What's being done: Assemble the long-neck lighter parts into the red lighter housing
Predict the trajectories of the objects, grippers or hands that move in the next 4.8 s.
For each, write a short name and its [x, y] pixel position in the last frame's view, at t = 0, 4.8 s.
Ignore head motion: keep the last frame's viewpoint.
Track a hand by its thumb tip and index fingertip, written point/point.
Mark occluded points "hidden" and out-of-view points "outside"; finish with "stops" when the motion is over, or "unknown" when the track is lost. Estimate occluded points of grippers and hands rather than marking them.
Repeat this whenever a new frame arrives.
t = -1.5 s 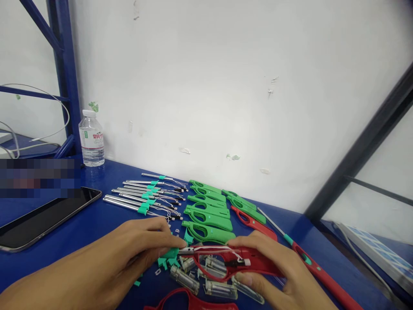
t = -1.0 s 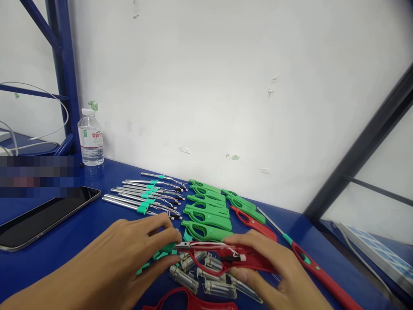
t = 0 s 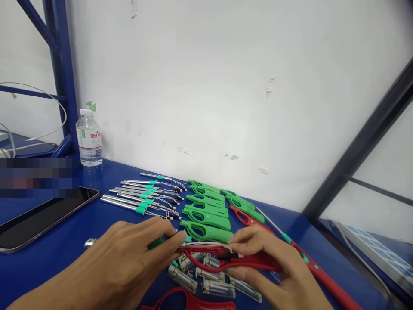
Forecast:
left hand: [153, 242]/[184, 249] [180, 247]/[182, 261]
right hand: [222, 265]/[232, 260] [217, 268]/[216, 255]

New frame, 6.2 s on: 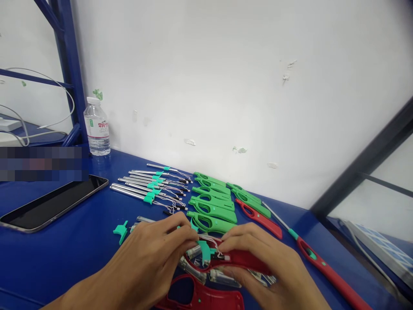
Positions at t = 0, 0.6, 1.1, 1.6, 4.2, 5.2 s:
red lighter housing half: [234, 259] [233, 258] [233, 258] [233, 253] [232, 253] [226, 254]
metal lighter neck with wires and igniter: [177, 231] [177, 230] [177, 229] [177, 228] [177, 229] [166, 226]
teal plastic trigger: [206, 251] [206, 250] [205, 246] [207, 242] [203, 245] [206, 245]
right hand: [221, 268]/[214, 254] [216, 269]/[219, 254] [209, 267]/[216, 247] [211, 256]/[217, 245] [217, 257]/[217, 250] [221, 257]/[219, 249]

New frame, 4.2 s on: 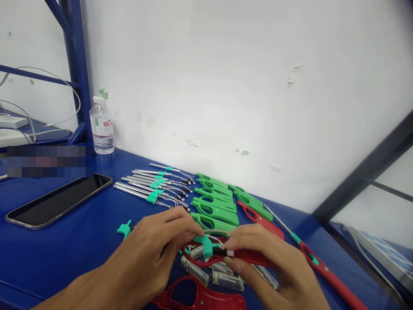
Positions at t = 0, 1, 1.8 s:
red lighter housing half: [236, 256] [230, 256] [227, 256]
metal lighter neck with wires and igniter: [181, 230] [170, 226] [170, 226]
left hand: [187, 223]/[202, 243] [193, 250]/[209, 239] [180, 242]/[208, 238]

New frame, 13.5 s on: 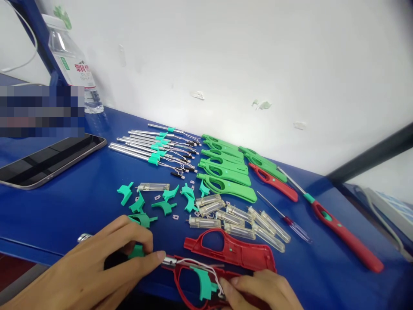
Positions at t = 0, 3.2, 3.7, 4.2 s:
clear fuel cartridge: [261, 221] [259, 189] [234, 196] [214, 205]
small metal clip: [176, 217] hidden hidden [195, 177]

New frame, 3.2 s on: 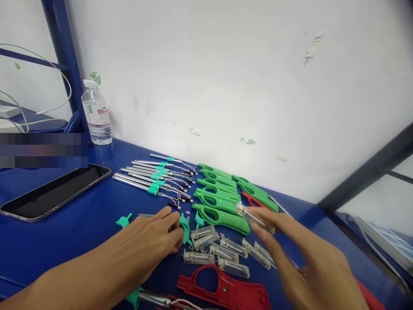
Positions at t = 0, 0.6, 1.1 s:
clear fuel cartridge: [256, 219] [231, 226] [211, 238]
right hand: [256, 226]/[242, 211] [223, 224]/[220, 224] [208, 240]/[200, 232]

